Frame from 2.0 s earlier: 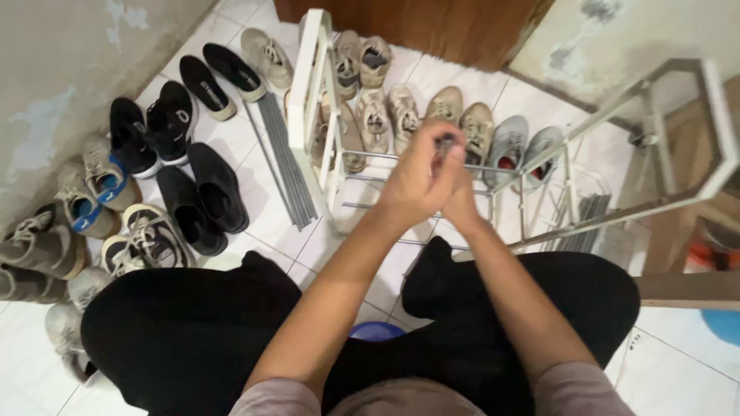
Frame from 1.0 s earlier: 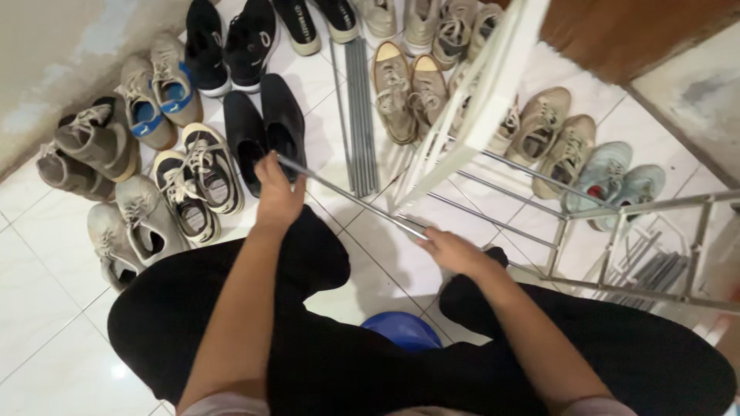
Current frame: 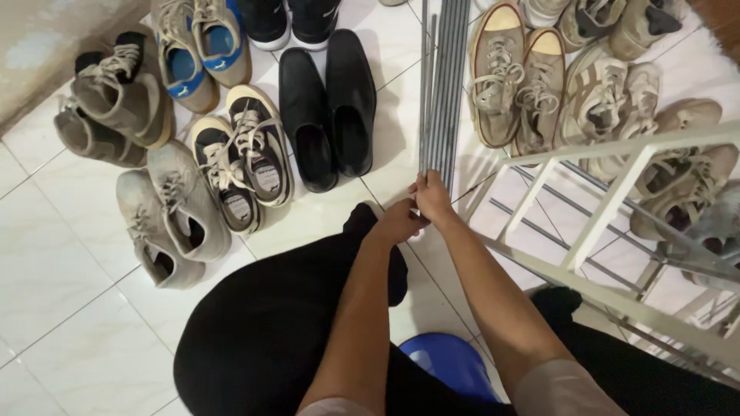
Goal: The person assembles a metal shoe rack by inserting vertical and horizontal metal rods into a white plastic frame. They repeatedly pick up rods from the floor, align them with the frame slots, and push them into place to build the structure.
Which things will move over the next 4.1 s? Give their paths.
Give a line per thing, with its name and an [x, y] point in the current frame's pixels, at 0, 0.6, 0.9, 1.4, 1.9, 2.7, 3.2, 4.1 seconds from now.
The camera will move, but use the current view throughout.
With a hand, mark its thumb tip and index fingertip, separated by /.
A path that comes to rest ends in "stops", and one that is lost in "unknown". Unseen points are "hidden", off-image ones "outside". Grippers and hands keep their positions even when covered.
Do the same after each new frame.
white plastic shoe rack with metal rods: [601, 237] [601, 237] [601, 237] [601, 237] [601, 237] [566, 222] [540, 222] [469, 232]
gray metal rod: [636, 206] [636, 206] [636, 206] [636, 206] [636, 206] [636, 206] [641, 227] [611, 249]
left hand: [429, 221]/[419, 211] [421, 200]/[417, 191] [415, 207]/[406, 183] [407, 184]/[406, 175] [408, 205]/[398, 197] [578, 268]/[577, 246] [586, 188]/[563, 154] [577, 155]/[553, 164]
right hand: [419, 174]/[420, 183] [422, 177]/[434, 174] [423, 180]/[434, 173] [421, 182]/[433, 173] [416, 254]/[424, 247] [623, 276]/[627, 271] [587, 201]/[598, 174] [546, 171]/[538, 182]

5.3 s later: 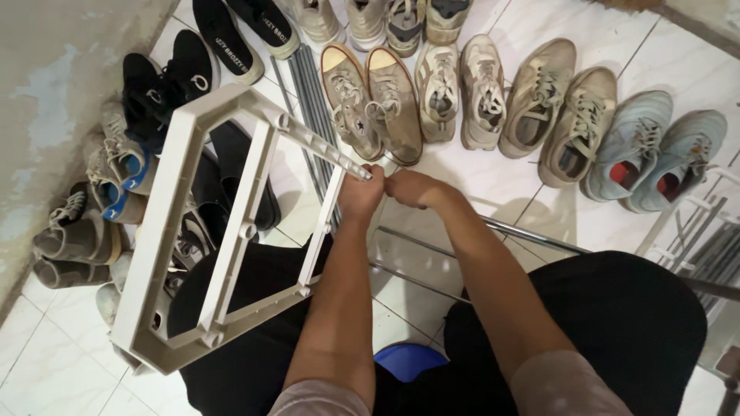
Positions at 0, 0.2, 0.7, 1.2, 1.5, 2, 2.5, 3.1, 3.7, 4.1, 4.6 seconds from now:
white plastic shoe rack with metal rods: [382, 237] [377, 237] [404, 237] [408, 239] [417, 239] [435, 229] [456, 224] [456, 220] [475, 227] [471, 231] [461, 227]
gray metal rod: [491, 224] [491, 225] [486, 218] [485, 210] [487, 213] [482, 195] [491, 192] [498, 195] [528, 229] stops
left hand: [379, 168]/[376, 177] [377, 167]/[377, 177] [379, 163]/[373, 171] [377, 162]/[376, 166] [369, 165]/[352, 154] [366, 146]/[338, 135] [371, 156]/[357, 149] [413, 196]/[365, 172] [509, 233]/[520, 215] [536, 250]/[551, 235] [556, 253]/[575, 234]
right hand: [387, 188]/[399, 201] [385, 182]/[398, 198] [388, 195]/[387, 182] [380, 179]/[388, 176] [390, 185]/[402, 179] [434, 183]/[434, 177] [492, 193]/[490, 179] [485, 194]/[500, 176] [535, 256]/[560, 232] [642, 356]/[644, 343] [680, 296]/[683, 290]

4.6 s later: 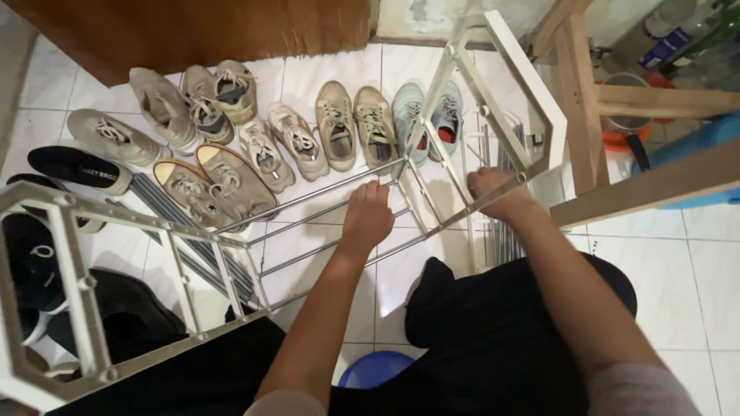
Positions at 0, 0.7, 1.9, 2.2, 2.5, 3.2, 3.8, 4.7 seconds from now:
white plastic shoe rack with metal rods: [330, 237] [334, 250] [333, 256] [332, 247] [325, 237] [324, 212] stops
gray metal rod: [310, 196] [308, 198] [313, 199] [311, 200] [317, 200] [340, 209] [297, 224] [129, 240]
left hand: [385, 210]/[385, 190] [395, 181]/[392, 168] [393, 195]/[377, 200] [395, 189]/[377, 193] [383, 186]/[371, 191] [234, 197]/[269, 197] [194, 232]/[227, 224] [226, 410]/[224, 408]
right hand: [472, 189]/[475, 185] [405, 178]/[412, 168] [405, 170]/[407, 165] [416, 174]/[418, 163] [476, 134]/[473, 134] [412, 202]/[428, 178] [362, 215]/[366, 207] [173, 332]/[175, 324]

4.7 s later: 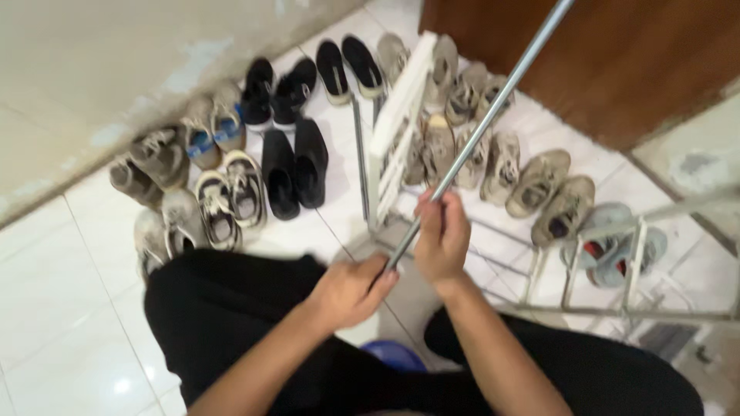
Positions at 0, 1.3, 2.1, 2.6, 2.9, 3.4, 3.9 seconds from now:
white plastic shoe rack with metal rods: [474, 243] [474, 243] [474, 243] [474, 243] [474, 243] [456, 240] [463, 242]
gray metal rod: [476, 136] [332, 166] [341, 171] [330, 169] [326, 163] stops
left hand: [393, 277]/[382, 275] [333, 213]/[325, 213] [331, 214]/[327, 205] [327, 216]/[325, 211] [325, 232]/[326, 223] [363, 232]/[358, 222] [386, 209]/[379, 207]
right hand: [430, 204]/[425, 201] [324, 189]/[333, 190] [337, 197]/[342, 201] [328, 195]/[330, 193] [328, 231]/[326, 228] [408, 268]/[410, 255] [413, 253]/[420, 254]

